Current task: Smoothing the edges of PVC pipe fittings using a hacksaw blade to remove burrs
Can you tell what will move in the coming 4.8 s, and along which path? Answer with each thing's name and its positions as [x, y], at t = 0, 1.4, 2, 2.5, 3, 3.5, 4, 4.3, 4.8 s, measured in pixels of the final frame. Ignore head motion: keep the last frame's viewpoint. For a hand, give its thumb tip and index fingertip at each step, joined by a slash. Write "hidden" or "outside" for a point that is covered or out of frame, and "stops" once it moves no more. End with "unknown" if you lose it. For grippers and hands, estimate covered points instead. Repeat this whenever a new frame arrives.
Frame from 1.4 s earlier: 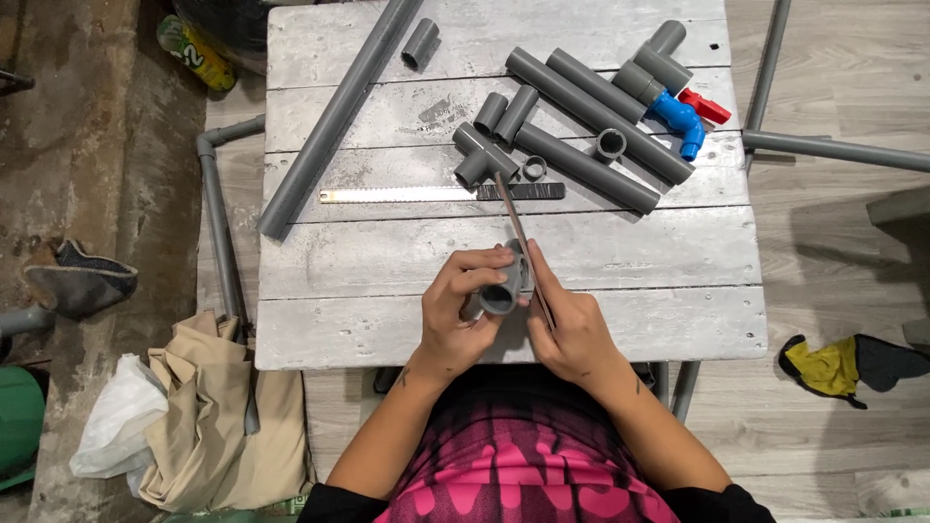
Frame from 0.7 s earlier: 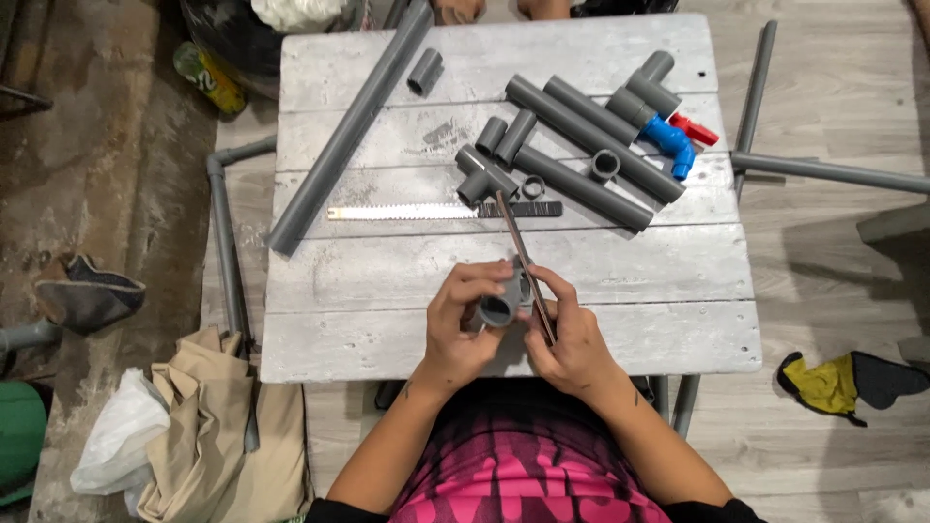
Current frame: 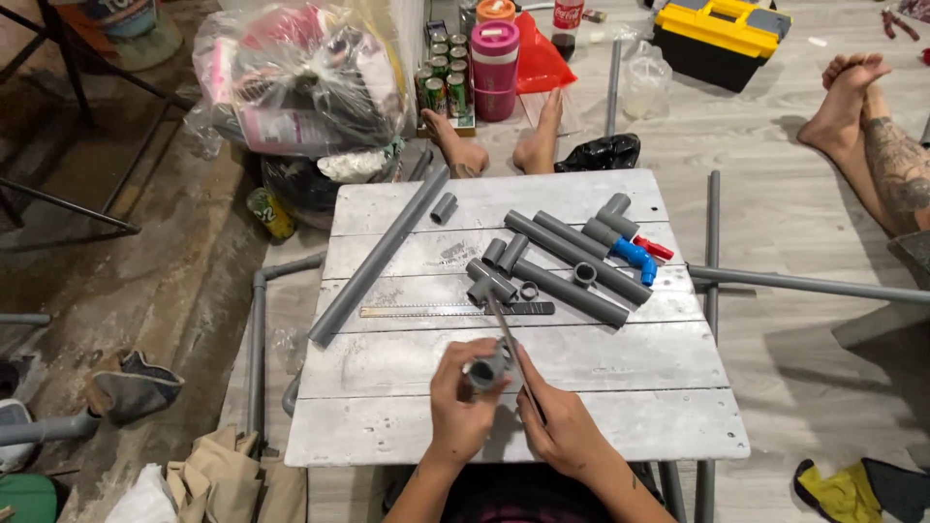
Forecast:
left hand: [514, 377]/[497, 352] [499, 378]/[479, 348] [502, 374]/[483, 340] [522, 390]/[512, 342] [507, 369]/[490, 338] [521, 394]/[518, 355] [509, 377]/[500, 343] [507, 381]/[501, 341] [517, 382]/[506, 344]
right hand: [522, 407]/[517, 346] [518, 408]/[521, 346] [517, 417]/[512, 356] [524, 414]/[525, 346] [513, 415]/[512, 349] [523, 417]/[526, 345] [515, 416]/[514, 348] [515, 415]/[516, 343] [545, 398]/[525, 339]

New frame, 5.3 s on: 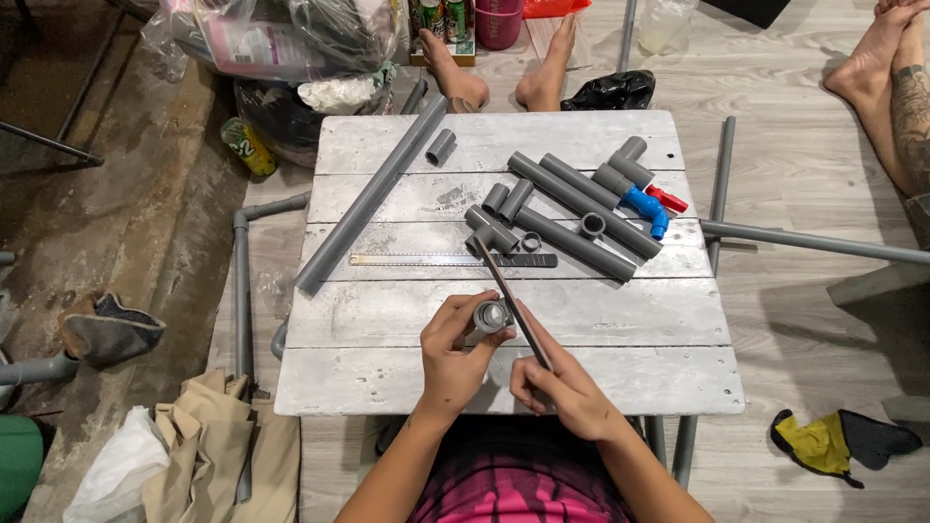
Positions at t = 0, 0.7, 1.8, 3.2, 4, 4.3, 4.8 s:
dark flat file: [513, 305] [582, 325] [513, 344] [508, 330] stops
left hand: [506, 332]/[498, 294] [500, 337]/[484, 296] [503, 336]/[477, 306] [503, 342]/[485, 305] [509, 343]/[502, 313] [498, 338]/[486, 298] [508, 342]/[481, 308]
right hand: [524, 366]/[512, 302] [600, 328]/[601, 323] [518, 373]/[505, 329] [514, 366]/[506, 306] [526, 370]/[506, 316] [515, 377]/[498, 317] [530, 367]/[506, 319]

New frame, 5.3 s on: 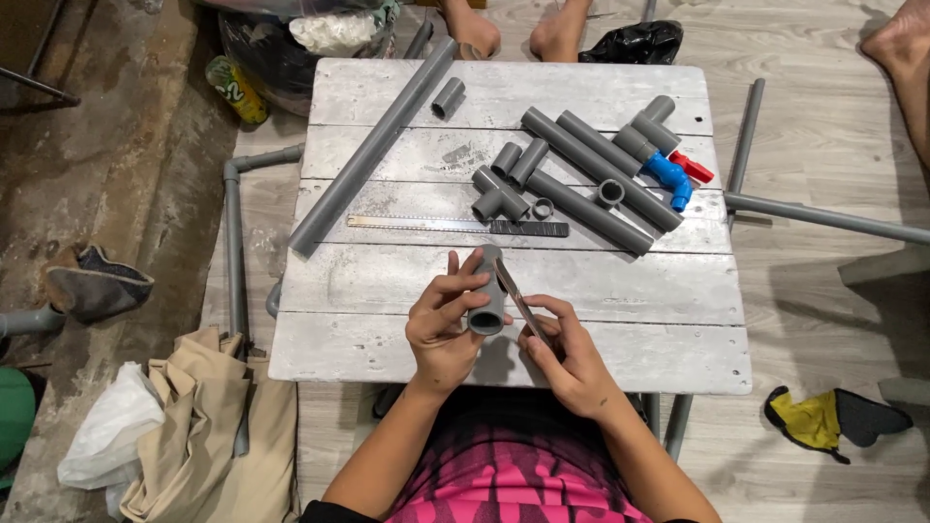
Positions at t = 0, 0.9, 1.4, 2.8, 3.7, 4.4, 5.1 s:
gray PVC fitting with side hole: [487, 292] [472, 294] [475, 285] [480, 280] [498, 274] [493, 278] [504, 283]
dark flat file: [525, 309] [522, 309] [530, 309] [509, 300] [517, 294] [539, 307] [536, 297]
left hand: [517, 318]/[492, 297] [502, 299]/[477, 268] [455, 287]/[458, 251] [502, 299]/[485, 264] [509, 292]/[499, 238] [508, 294]/[508, 254] [512, 300]/[517, 262]
right hand: [536, 340]/[522, 301] [533, 334]/[518, 300] [537, 341]/[525, 305] [507, 353]/[505, 288] [512, 339]/[515, 267] [552, 341]/[536, 301] [549, 333]/[528, 289]

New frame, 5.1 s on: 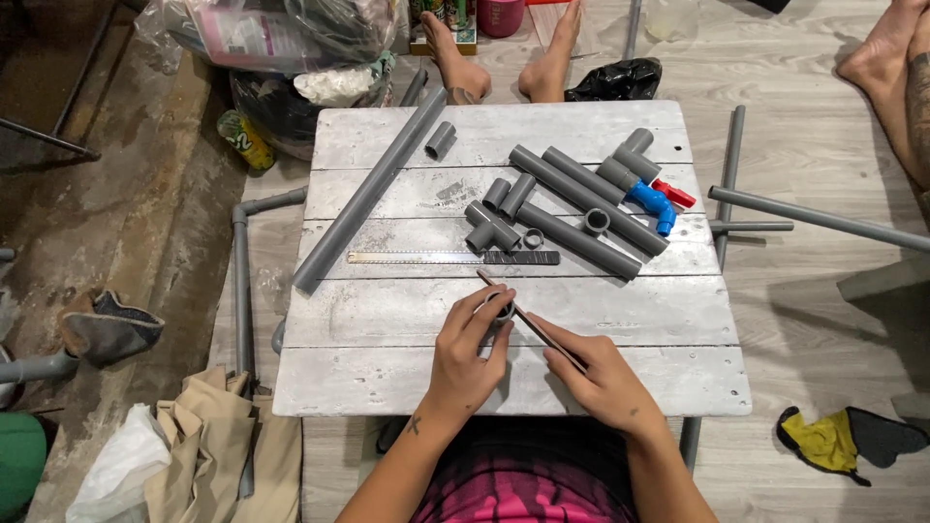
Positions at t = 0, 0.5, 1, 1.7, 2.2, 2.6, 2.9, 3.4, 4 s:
gray PVC fitting with side hole: [501, 311] [515, 316] [519, 320] [515, 317] stops
dark flat file: [533, 324] [528, 310] [525, 307] [549, 328] [564, 339] [563, 340] [563, 343] [559, 325] [568, 333]
left hand: [510, 328]/[513, 291] [525, 329]/[536, 299] [527, 330]/[542, 303] [521, 327]/[540, 301] [521, 326]/[535, 299] [523, 325]/[538, 297] [521, 325]/[535, 296] [527, 327]/[524, 291] [528, 326]/[519, 290]
right hand: [548, 359]/[526, 316] [548, 344]/[527, 310] [542, 343]/[522, 309] [566, 350]/[544, 324] [563, 339]/[551, 332] [562, 333]/[546, 329] [565, 339]/[544, 334] [542, 316]/[529, 312] [555, 331]/[535, 321]

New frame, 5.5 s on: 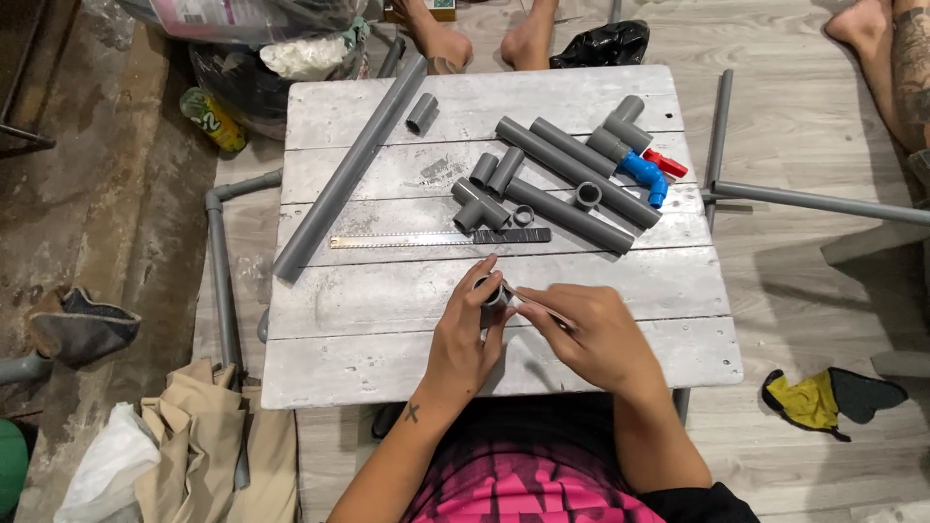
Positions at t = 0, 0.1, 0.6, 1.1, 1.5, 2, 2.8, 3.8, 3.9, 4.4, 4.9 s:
gray PVC fitting with side hole: [494, 296] [492, 296] [474, 297] [482, 292] [482, 290] [471, 290] [450, 284] [453, 285] [470, 291] [466, 291] [479, 293]
dark flat file: [545, 309] [535, 303] [594, 274] [559, 277] [517, 292] [502, 304] [494, 303] [484, 301] [480, 300] [476, 296] [484, 277]
left hand: [514, 305]/[502, 270] [511, 308]/[498, 271] [485, 309]/[432, 272] [469, 301]/[458, 250] [462, 286]/[466, 246] [449, 279]/[461, 241] [426, 273]/[429, 235] [429, 275]/[436, 236] [445, 279]/[454, 245] [443, 276]/[457, 240] [455, 281]/[471, 244]
right hand: [527, 305]/[508, 293] [518, 299]/[500, 286] [629, 281]/[604, 272] [582, 300]/[570, 276] [544, 308]/[529, 288] [529, 323]/[505, 302] [527, 326]/[493, 302] [516, 325]/[479, 299] [512, 325]/[475, 298] [508, 324]/[471, 292] [520, 317]/[488, 279]

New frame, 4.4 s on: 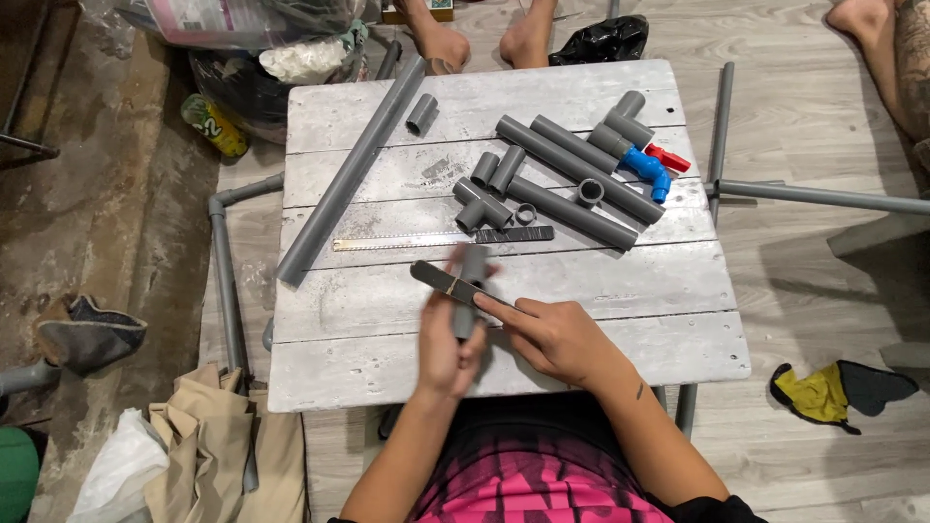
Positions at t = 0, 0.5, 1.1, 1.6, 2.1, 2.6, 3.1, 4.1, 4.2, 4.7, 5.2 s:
gray PVC fitting with side hole: [468, 292] [481, 294] [477, 287] [489, 281] [496, 279] [476, 268] [499, 280] [476, 271] [483, 272] [491, 280] [482, 272]
dark flat file: [478, 298] [486, 278] [483, 294] [487, 277] [486, 273] [486, 275] [489, 269] [486, 278] stops
left hand: [445, 278]/[459, 242] [457, 283]/[473, 246] [455, 277]/[468, 238] [478, 287]/[478, 245] [501, 308]/[502, 267] [477, 291]/[480, 254] [500, 305]/[495, 261] [469, 292]/[468, 245] [479, 296]/[478, 253] [485, 299]/[493, 260] [475, 294]/[476, 258]
right hand: [511, 325]/[473, 293] [522, 317]/[490, 280] [518, 325]/[481, 293] [521, 314]/[491, 277] stops

